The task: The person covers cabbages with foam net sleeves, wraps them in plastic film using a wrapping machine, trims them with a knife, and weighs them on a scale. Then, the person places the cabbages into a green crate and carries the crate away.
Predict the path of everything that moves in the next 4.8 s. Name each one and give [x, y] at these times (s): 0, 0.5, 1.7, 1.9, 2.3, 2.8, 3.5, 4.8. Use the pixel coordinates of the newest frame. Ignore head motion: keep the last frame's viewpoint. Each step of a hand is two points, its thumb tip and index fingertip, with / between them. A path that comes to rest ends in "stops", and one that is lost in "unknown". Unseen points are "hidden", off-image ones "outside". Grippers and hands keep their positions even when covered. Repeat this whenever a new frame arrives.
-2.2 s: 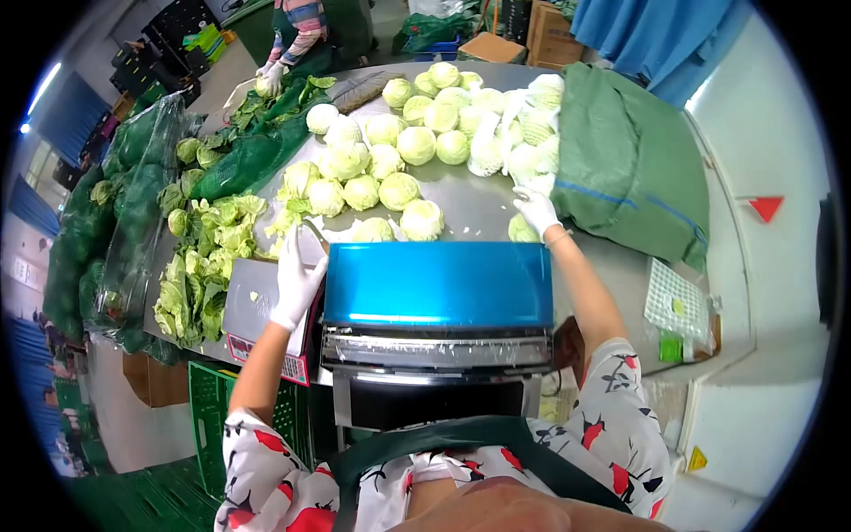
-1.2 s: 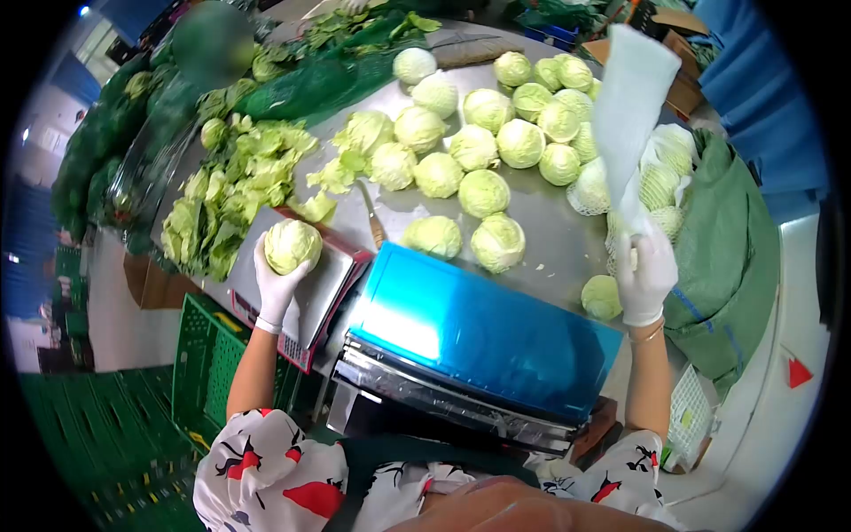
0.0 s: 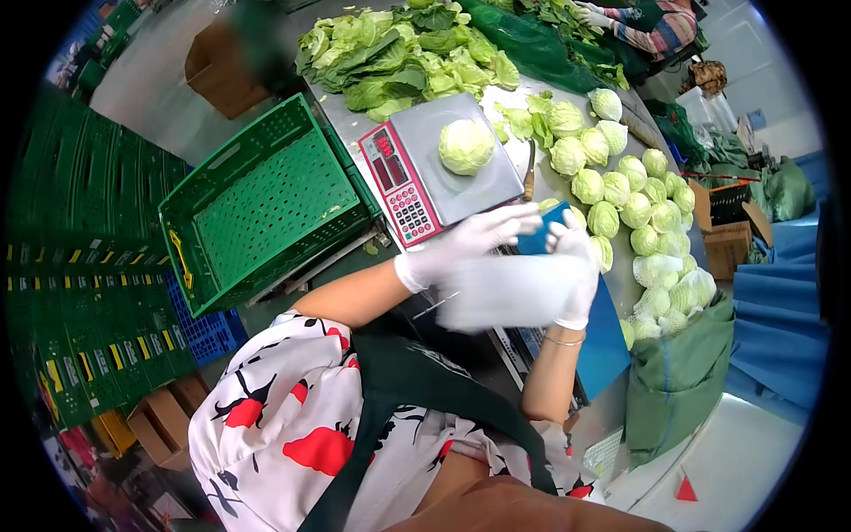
pale green cabbage: [465, 146] [465, 146] [486, 198] [524, 254] [591, 317] [596, 323] [596, 323] [483, 369]
white foam net sleeve: [508, 291] [564, 258] [487, 193] [525, 247] [590, 315] [594, 313] [594, 313] [482, 369]
clear plastic film: hidden hidden hidden hidden hidden [543, 334] [626, 326] [485, 377]
left hand: [519, 228]/[535, 218] [483, 219]/[502, 232] [481, 166]/[508, 179] [524, 215]/[541, 232] [608, 304]/[612, 301] [507, 288]/[522, 253] [605, 315]/[626, 240] [457, 338]/[476, 328]
right hand: [564, 233]/[559, 216] [537, 243]/[513, 236] [524, 185]/[523, 185] [569, 234]/[555, 227] [596, 320]/[611, 316] [577, 388]/[594, 403] [619, 394]/[650, 370] [508, 419]/[494, 424]

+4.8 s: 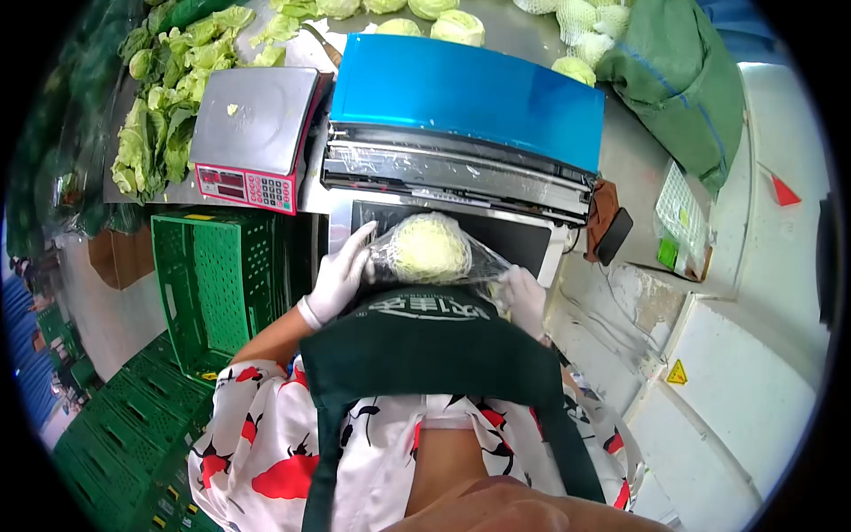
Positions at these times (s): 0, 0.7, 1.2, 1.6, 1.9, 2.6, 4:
pale green cabbage: [429, 249] [392, 298] [253, 259] [220, 333] stops
white foam net sleeve: [429, 249] [392, 298] [253, 259] [220, 333] stops
cabbage in foam net: outside outside outside outside outside outside [471, 71]
clear plastic film: [436, 255] [391, 294] hidden hidden hidden hidden hidden
left hand: [366, 252]/[374, 226] [387, 211]/[394, 194] [227, 242]/[250, 228] [178, 166]/[164, 159] outside outside [457, 61]/[448, 44]
right hand: [511, 268]/[501, 285] [387, 254]/[370, 256] [469, 124]/[469, 111] [457, 43]/[467, 29] [442, 39]/[454, 27] [440, 43]/[449, 31] [497, 35]/[496, 32]

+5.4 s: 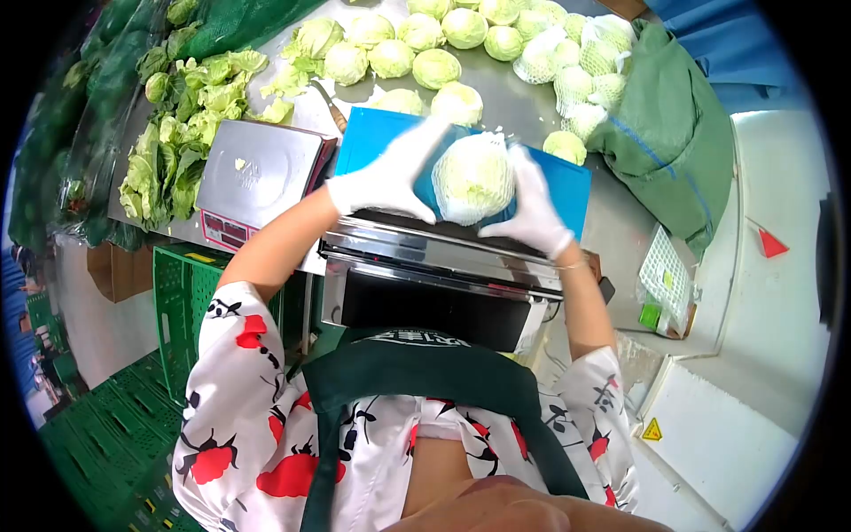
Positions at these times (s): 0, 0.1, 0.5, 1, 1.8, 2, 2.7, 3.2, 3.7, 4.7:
cabbage in foam net: [473, 177] [471, 173] [444, 311] [420, 322] [414, 364] [402, 364] [221, 325] hidden hidden hidden
cabbage in foam net: outside outside outside outside outside outside outside outside outside [238, 151]
clear plastic film: [465, 193] [465, 187] [428, 302] [417, 322] [407, 363] [391, 368] hidden hidden hidden hidden
left hand: [434, 209]/[447, 120] [449, 210]/[464, 127] [424, 321]/[434, 296] [385, 344]/[394, 327] [386, 325]/[396, 314] [402, 304]/[415, 272] [188, 298]/[202, 304] [311, 2]/[294, 1] outside [249, 173]/[231, 143]
right hand: [486, 217]/[516, 146] [471, 211]/[501, 142] [458, 325]/[469, 299] [458, 341]/[448, 337] [412, 337]/[386, 329] [380, 333]/[368, 320] [442, 124]/[453, 117] [432, 114]/[436, 102] [434, 119]/[434, 106] [427, 113]/[428, 118]

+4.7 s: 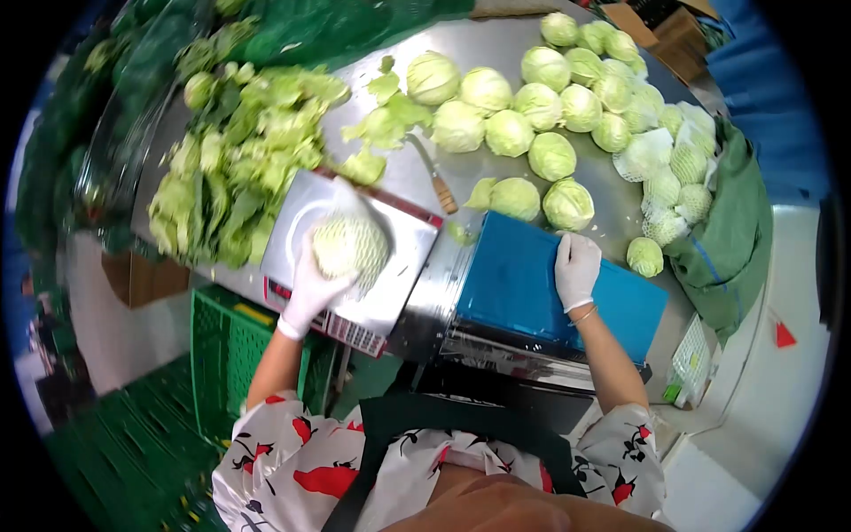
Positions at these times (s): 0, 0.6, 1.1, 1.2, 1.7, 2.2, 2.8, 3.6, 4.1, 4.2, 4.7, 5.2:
cabbage in foam net: [350, 249] [344, 275] [355, 246] [388, 255] [603, 323] [600, 321] [594, 315] [499, 415] [484, 420] [469, 417] [470, 447] [317, 367]
clear plastic film: hidden hidden hidden hidden hidden [554, 379] [602, 339] [513, 425] [500, 441] [485, 436] [491, 469] [347, 401]
left hand: [358, 273]/[325, 220] [185, 353]/[161, 339] [337, 245]/[334, 227] [375, 262]/[365, 235] [596, 348]/[581, 296] [492, 370]/[497, 348] [578, 364]/[614, 290] [510, 432]/[509, 429] [456, 428]/[463, 420] [446, 429]/[447, 434] [513, 432]/[525, 410] [317, 392]/[348, 374]
right hand: [565, 237]/[561, 238] [569, 240]/[574, 225] [350, 230]/[352, 210] [386, 241]/[389, 213] [634, 341]/[642, 319] [605, 390]/[605, 379] [597, 364]/[629, 296] [542, 422]/[518, 424] [558, 436]/[546, 442] [533, 435]/[523, 442] [487, 455]/[476, 447] [656, 337]/[656, 325]

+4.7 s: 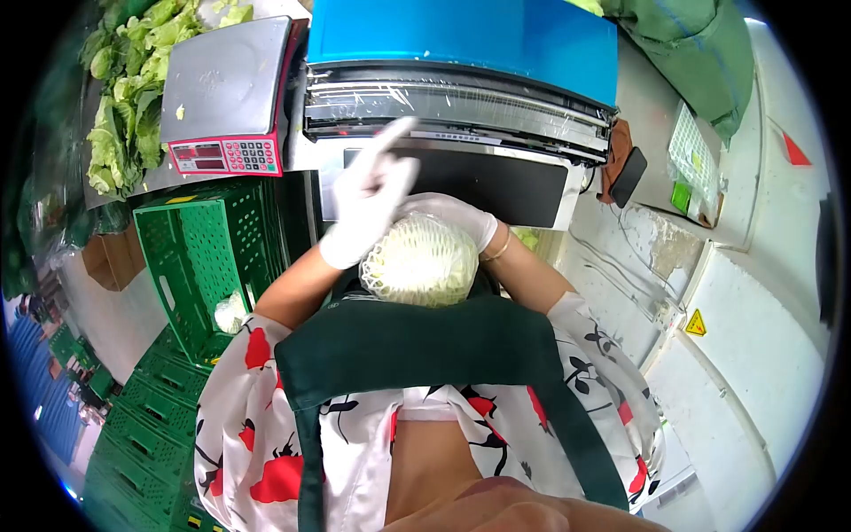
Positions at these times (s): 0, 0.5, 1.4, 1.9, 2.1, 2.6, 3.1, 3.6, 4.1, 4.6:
cabbage in foam net: [419, 259] [239, 219] [190, 263] stops
cabbage in foam net: outside outside outside outside outside outside [214, 56] [231, 46] [242, 46] [206, 78]
clear plastic film: [419, 259] [234, 215] hidden hidden hidden hidden hidden hidden hidden hidden
left hand: [409, 173]/[412, 132] [198, 212]/[228, 183] outside outside outside outside [195, 59]/[172, 77] [90, 201]/[90, 199] [269, 56]/[246, 55] [200, 100]/[189, 89]
right hand: [404, 234]/[383, 224] [599, 36]/[592, 25] outside outside outside unknown

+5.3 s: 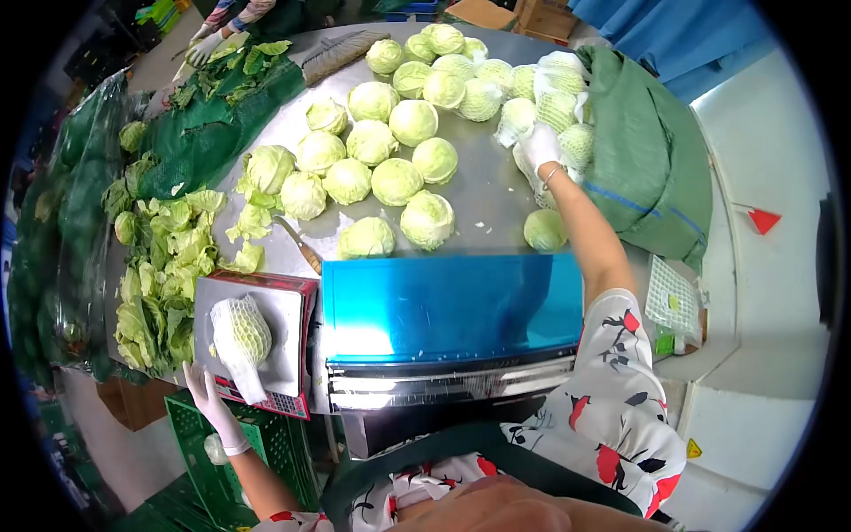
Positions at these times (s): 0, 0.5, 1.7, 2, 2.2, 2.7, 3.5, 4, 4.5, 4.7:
cabbage in foam net: [241, 334] [241, 334] [240, 326] [230, 331] [210, 373] [203, 475] [206, 443] [429, 311] [428, 317] [433, 319]
cabbage in foam net: [517, 118] [517, 120] [471, 155] [324, 252] [254, 331] [234, 351] [247, 336] [497, 318] [497, 327] [499, 326]
left hand: [205, 373]/[186, 361] [212, 354]/[193, 342] [260, 338]/[203, 314] [219, 334]/[210, 321] [181, 390]/[190, 364] [191, 504]/[189, 477] [182, 475]/[186, 441] [438, 343]/[384, 304] [432, 348]/[404, 311] [419, 348]/[405, 311]
right hand: [519, 131]/[531, 129] [502, 111]/[521, 93] [489, 134]/[466, 129] [310, 252]/[304, 213] [236, 349]/[228, 281] [225, 356]/[241, 293] [229, 343]/[232, 321] [479, 345]/[514, 298] [493, 355]/[508, 299] [510, 339]/[535, 281]

